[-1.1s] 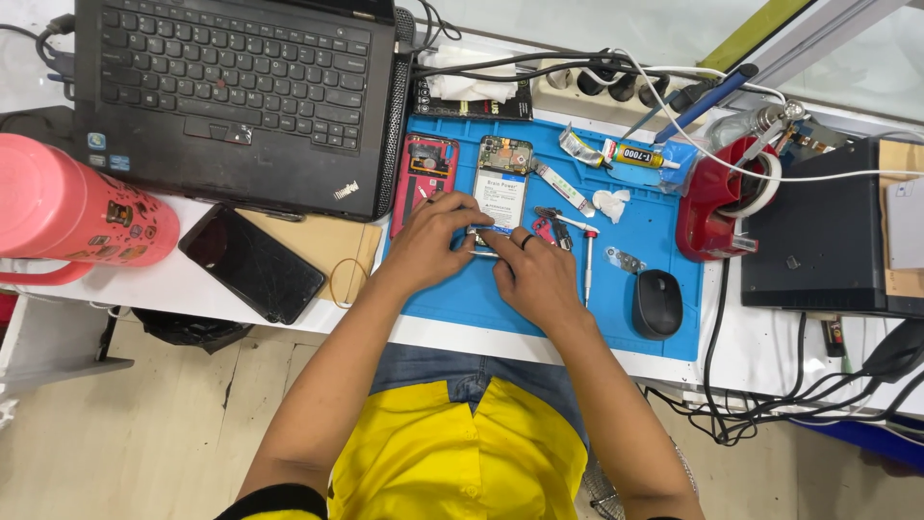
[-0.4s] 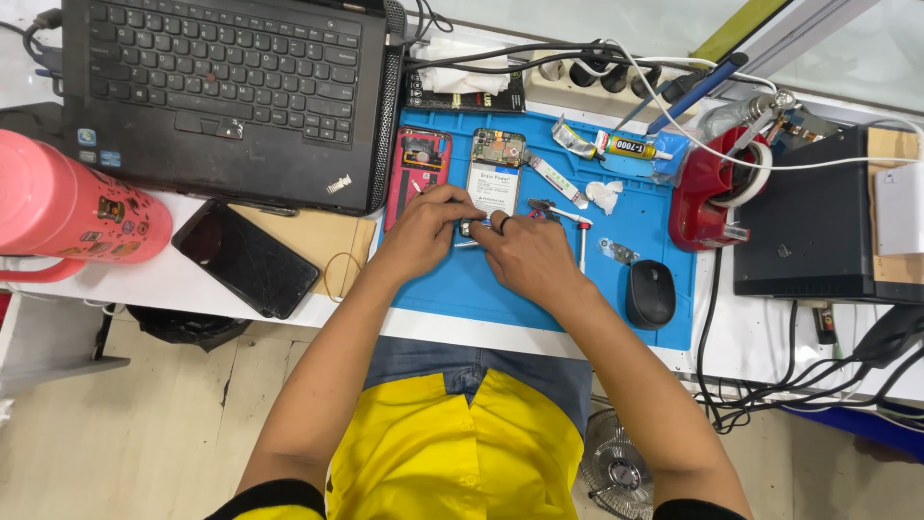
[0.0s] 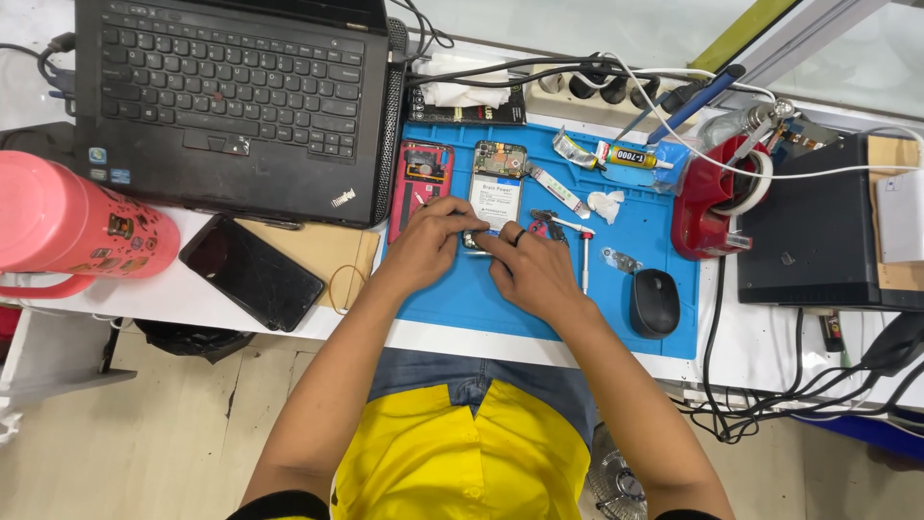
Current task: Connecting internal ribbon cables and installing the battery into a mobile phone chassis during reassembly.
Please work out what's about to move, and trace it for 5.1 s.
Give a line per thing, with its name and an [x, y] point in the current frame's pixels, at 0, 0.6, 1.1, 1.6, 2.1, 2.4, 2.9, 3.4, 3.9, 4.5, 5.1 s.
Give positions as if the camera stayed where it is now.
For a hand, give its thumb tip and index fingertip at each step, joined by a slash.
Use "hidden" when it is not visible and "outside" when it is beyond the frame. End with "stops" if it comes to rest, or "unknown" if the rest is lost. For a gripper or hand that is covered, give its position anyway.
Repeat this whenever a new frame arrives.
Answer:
metal tweezers: [479, 253] [543, 231] [544, 202] [553, 201] [531, 278] [539, 282] stops
small black plastic phone part: [553, 228] [553, 228] [553, 228] [553, 228] [553, 228] [553, 228] [571, 240] [583, 217] [506, 232] [523, 230] [523, 231]
left hand: [452, 231]/[484, 229] [469, 239]/[487, 233] [486, 239]/[488, 230] [484, 235]/[486, 232] [484, 235]/[485, 232] [485, 235]/[485, 232] [483, 236]/[485, 231] [482, 232]/[486, 226] [488, 231]/[490, 227] [479, 227]/[485, 212] [466, 222]/[474, 217]
right hand: [498, 253]/[482, 250] [539, 236]/[522, 223] [538, 227]/[533, 225] [558, 227]/[551, 220] [531, 286]/[528, 273] [569, 250]/[577, 244] [588, 247]/[587, 239] [612, 235]/[602, 222] [533, 234]/[522, 227] [532, 237]/[530, 219] [531, 238]/[532, 226]

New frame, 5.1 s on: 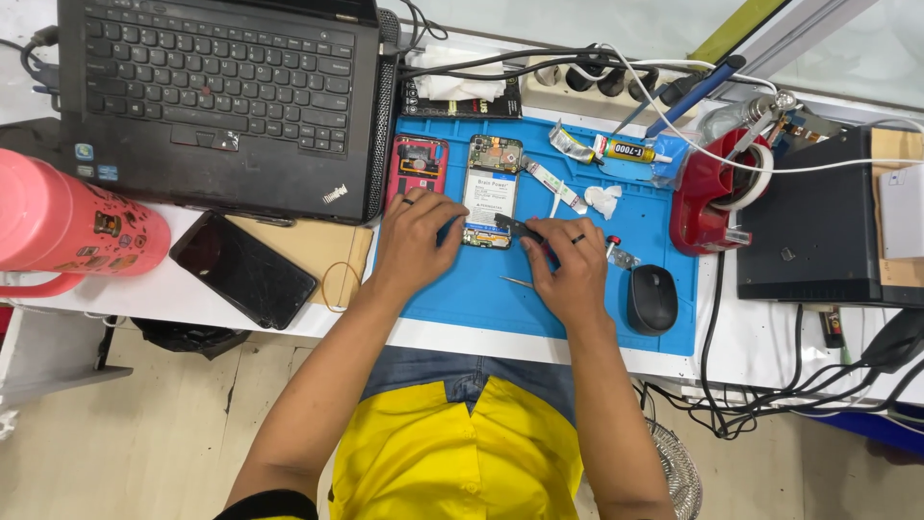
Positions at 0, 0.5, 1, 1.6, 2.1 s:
metal tweezers: [524, 285] [524, 285] [520, 281] [482, 230] hidden
small black plastic phone part: [517, 227] [544, 219] [563, 218] stops
left hand: [459, 218]/[468, 213] [469, 238]/[470, 234] [454, 225]/[462, 222] stops
right hand: [526, 234]/[526, 222] [548, 226]/[551, 219] [529, 289]/[532, 270] [511, 245]/[498, 237] [509, 243]/[497, 235]

